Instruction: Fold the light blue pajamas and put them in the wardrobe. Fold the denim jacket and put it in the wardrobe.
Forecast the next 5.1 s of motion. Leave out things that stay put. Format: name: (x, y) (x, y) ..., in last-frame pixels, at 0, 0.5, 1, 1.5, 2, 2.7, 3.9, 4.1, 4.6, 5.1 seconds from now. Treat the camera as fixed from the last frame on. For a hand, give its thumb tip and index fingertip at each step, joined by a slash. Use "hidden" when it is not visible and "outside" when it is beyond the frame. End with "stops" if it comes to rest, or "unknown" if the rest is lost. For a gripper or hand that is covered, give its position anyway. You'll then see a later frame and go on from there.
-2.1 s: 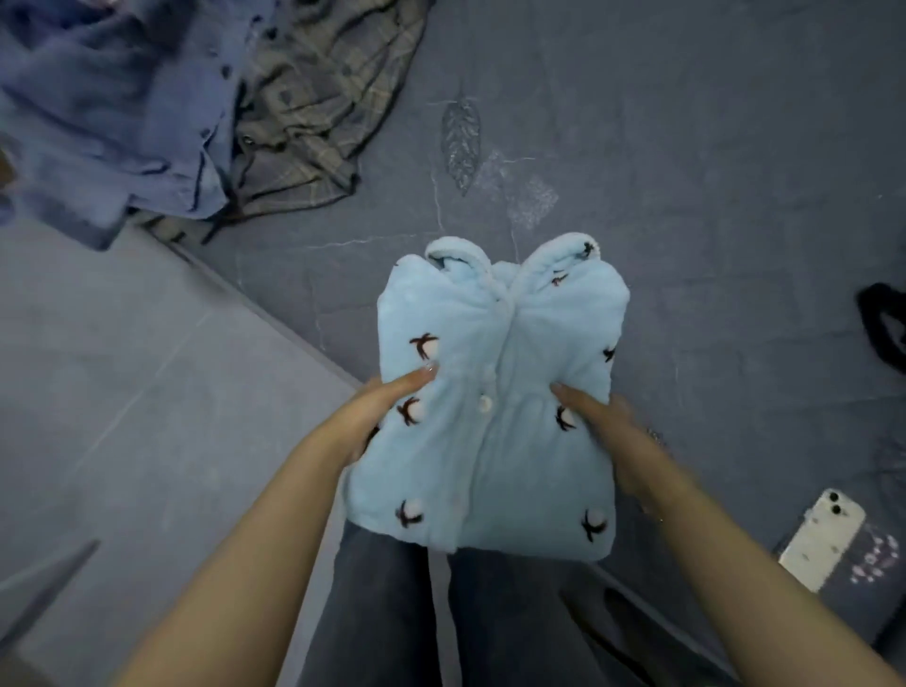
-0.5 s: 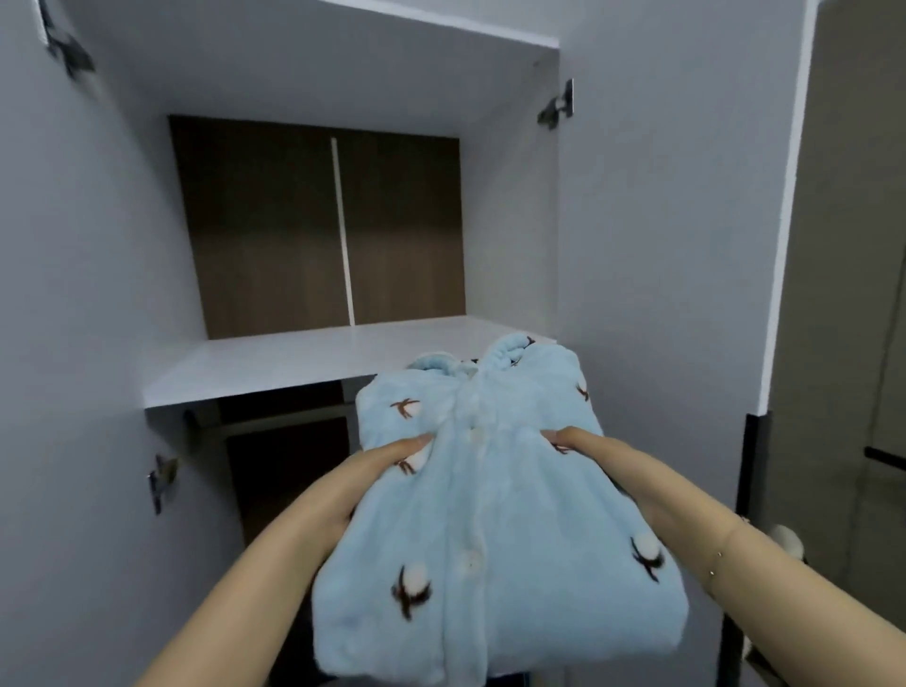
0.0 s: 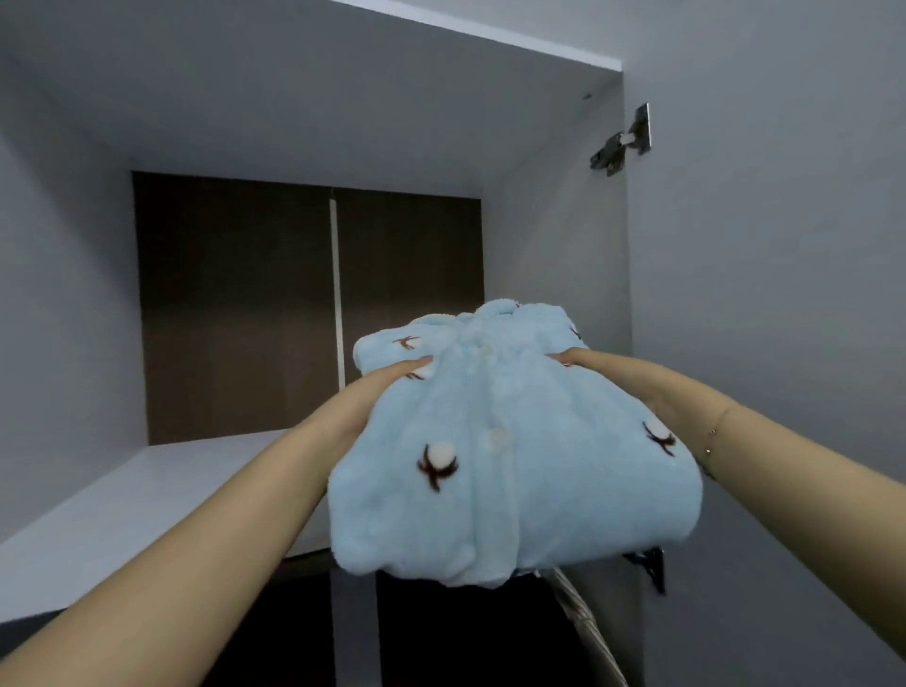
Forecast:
light blue fleece pajama top: (503, 442) (524, 430) (521, 420) (513, 429) (502, 442) (553, 434) (764, 622) hidden hidden hidden
right hand: (546, 364)/(540, 384) (536, 391)/(550, 396) (482, 394)/(468, 398) (503, 380)/(500, 390) (510, 423)/(499, 416) (551, 403)/(544, 407) unknown

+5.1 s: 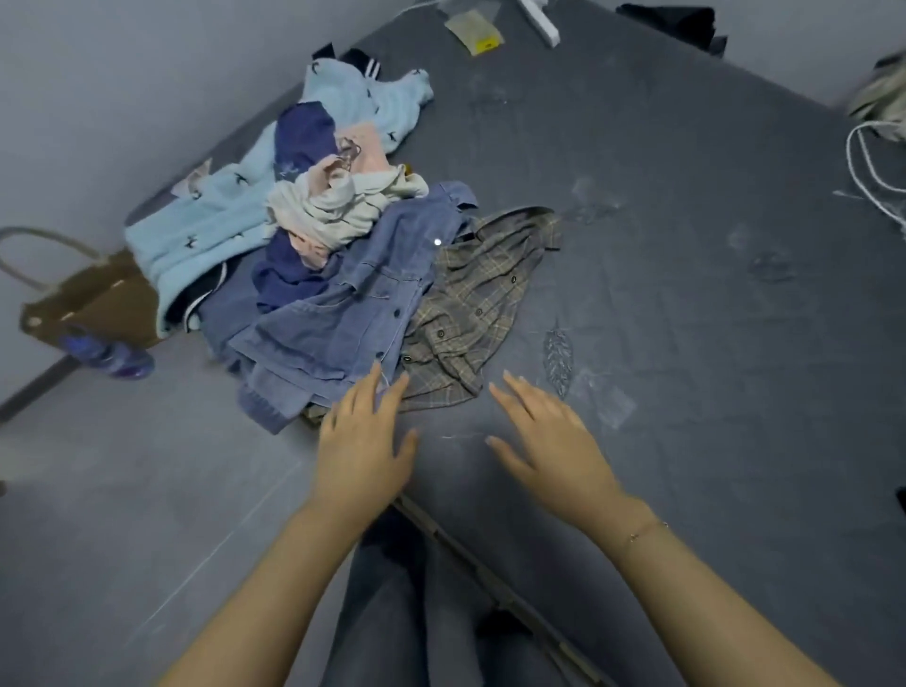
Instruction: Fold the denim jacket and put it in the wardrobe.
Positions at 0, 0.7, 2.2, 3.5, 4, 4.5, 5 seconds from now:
blue denim jacket: (347, 312) (381, 303) (437, 409) (478, 408) (584, 519) (703, 650) outside
left hand: (419, 424)/(401, 368) (388, 255)/(382, 239) (446, 370)/(448, 357) (530, 333)/(534, 347) (667, 459)/(667, 444) (807, 556)/(798, 556) outside
right hand: (489, 429)/(493, 375) (419, 338)/(438, 318) (546, 438)/(538, 437) (578, 439)/(573, 434) (735, 580)/(716, 593) outside unknown

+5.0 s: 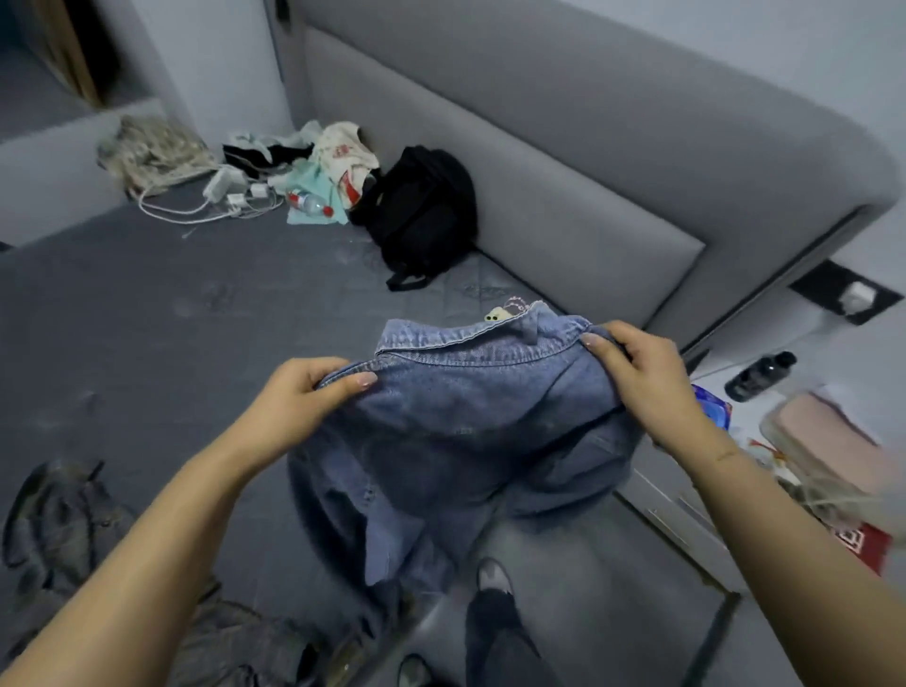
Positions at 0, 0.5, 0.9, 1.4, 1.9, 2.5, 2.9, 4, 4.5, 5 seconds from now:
blue denim jacket: (460, 446) (640, 310) (784, 257) (690, 236) (401, 276) (335, 428) (349, 420) (357, 395) (372, 408) (374, 413)
left hand: (376, 374)/(347, 405) (525, 75)/(478, 116) outside outside (257, 277)/(272, 285) (237, 540)/(241, 539) (251, 517)/(217, 537) (310, 508)/(304, 517) (355, 543)/(355, 546) (345, 553)/(346, 569)
right hand: (584, 335)/(583, 350) (882, 86)/(854, 115) outside outside (256, 72)/(278, 97) (219, 441)/(235, 440) (267, 422)/(253, 418) (451, 362)/(445, 368) (478, 406)/(480, 413) (488, 386)/(486, 394)

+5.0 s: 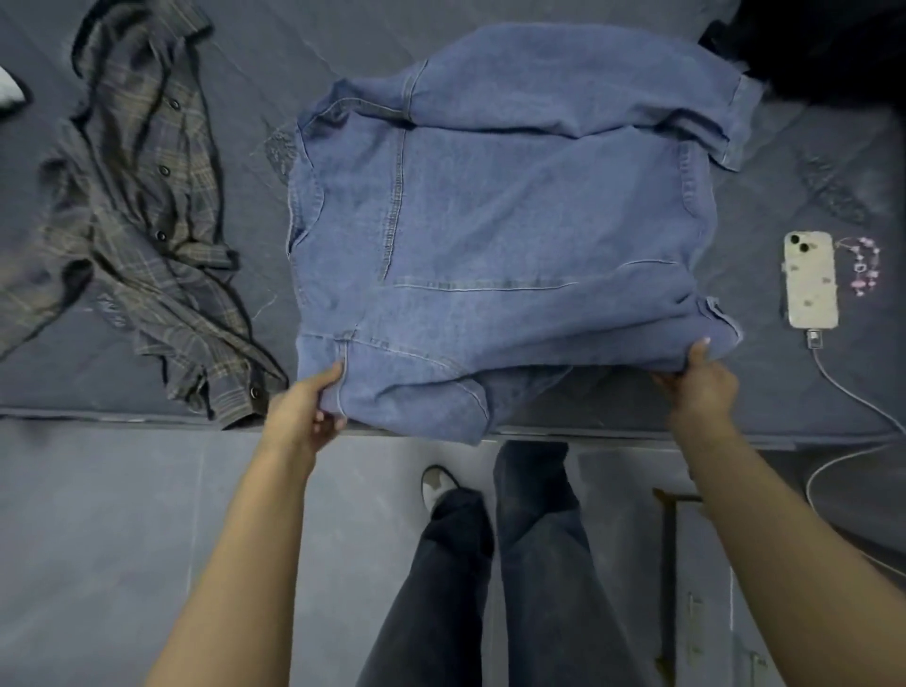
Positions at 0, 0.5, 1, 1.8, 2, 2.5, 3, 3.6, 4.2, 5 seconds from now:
blue denim jacket: (517, 234) (521, 241) (561, 227) (541, 252) (538, 252) (527, 240) (504, 236) (482, 221) (492, 189) (517, 214)
left hand: (346, 366)/(337, 382) (487, 402)/(484, 372) (445, 397)/(462, 334) (547, 386)/(544, 350) (545, 399)/(547, 354) (348, 289)/(320, 308) (306, 285)/(279, 280) (318, 166)/(309, 163) (356, 134)/(367, 114) (533, 73)/(536, 65)
right hand: (700, 340)/(680, 343) (676, 351)/(690, 348) (764, 358)/(742, 350) (719, 390)/(723, 366) (705, 383)/(730, 377) (505, 331)/(487, 297) (446, 286)/(434, 259) (472, 69)/(474, 81) (490, 83)/(477, 77) (643, 7)/(657, 7)

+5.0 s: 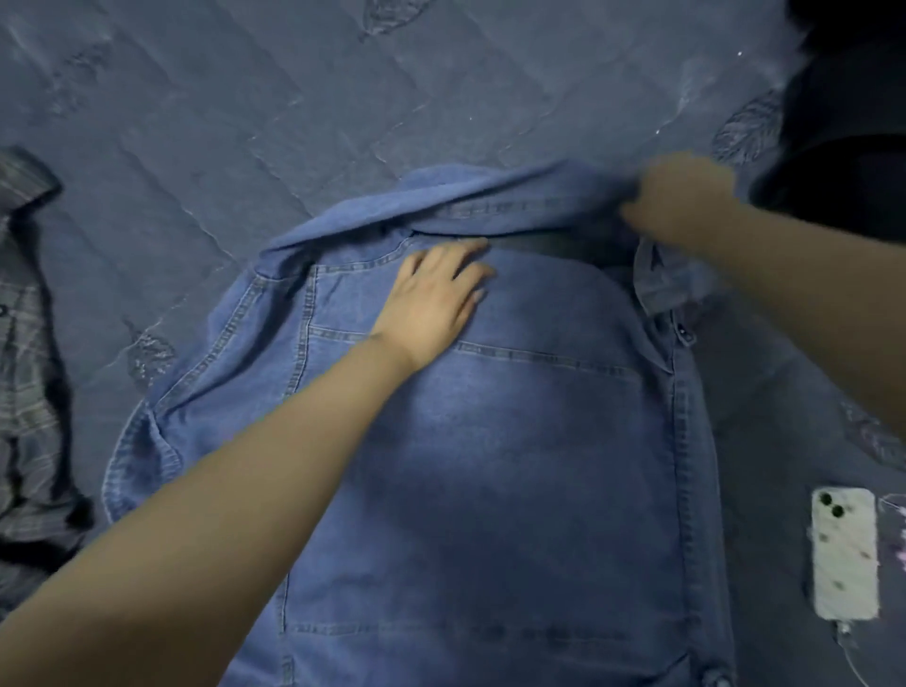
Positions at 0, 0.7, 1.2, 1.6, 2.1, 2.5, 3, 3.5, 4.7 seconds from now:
blue denim jacket: (460, 467) (484, 451) (472, 437) (464, 419) (452, 431) (469, 433) (447, 453) (453, 440) (456, 450)
left hand: (479, 289)/(487, 269) (457, 237)/(424, 243) (428, 209)/(408, 220) (489, 278)/(499, 226) (555, 391)/(563, 350) (720, 443)/(612, 372) (556, 389)/(564, 398) (543, 376)/(551, 368) (549, 370)/(561, 384)
right hand: (633, 189)/(653, 183) (678, 273)/(690, 290) (657, 262)/(668, 260) (660, 265)/(701, 230) (658, 570)/(661, 529) (648, 631)/(647, 595) (627, 653)/(605, 652) (651, 484)/(668, 461) (701, 530)/(696, 554)

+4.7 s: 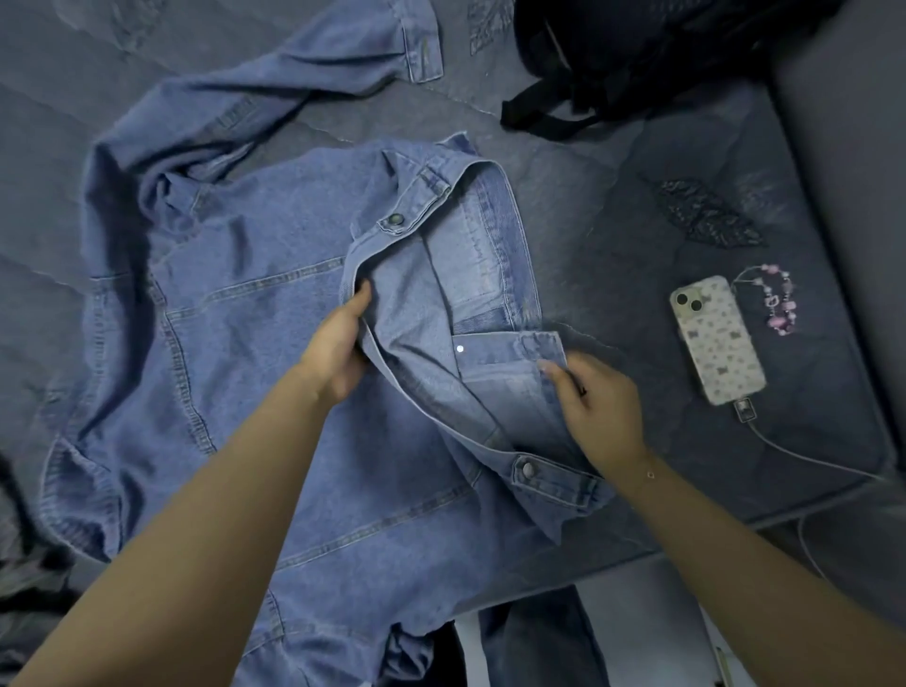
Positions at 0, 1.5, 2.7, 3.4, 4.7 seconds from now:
blue denim jacket: (311, 375) (352, 412) (304, 380) (347, 345) (321, 377)
left hand: (374, 278)/(399, 289) (470, 443)/(456, 408) (82, 552)/(81, 551) (205, 508)/(252, 489) (168, 587)/(135, 581)
right hand: (549, 362)/(560, 387) (606, 511)/(601, 508) (566, 364)/(556, 375) (539, 387)/(528, 386) (413, 567)/(406, 565)

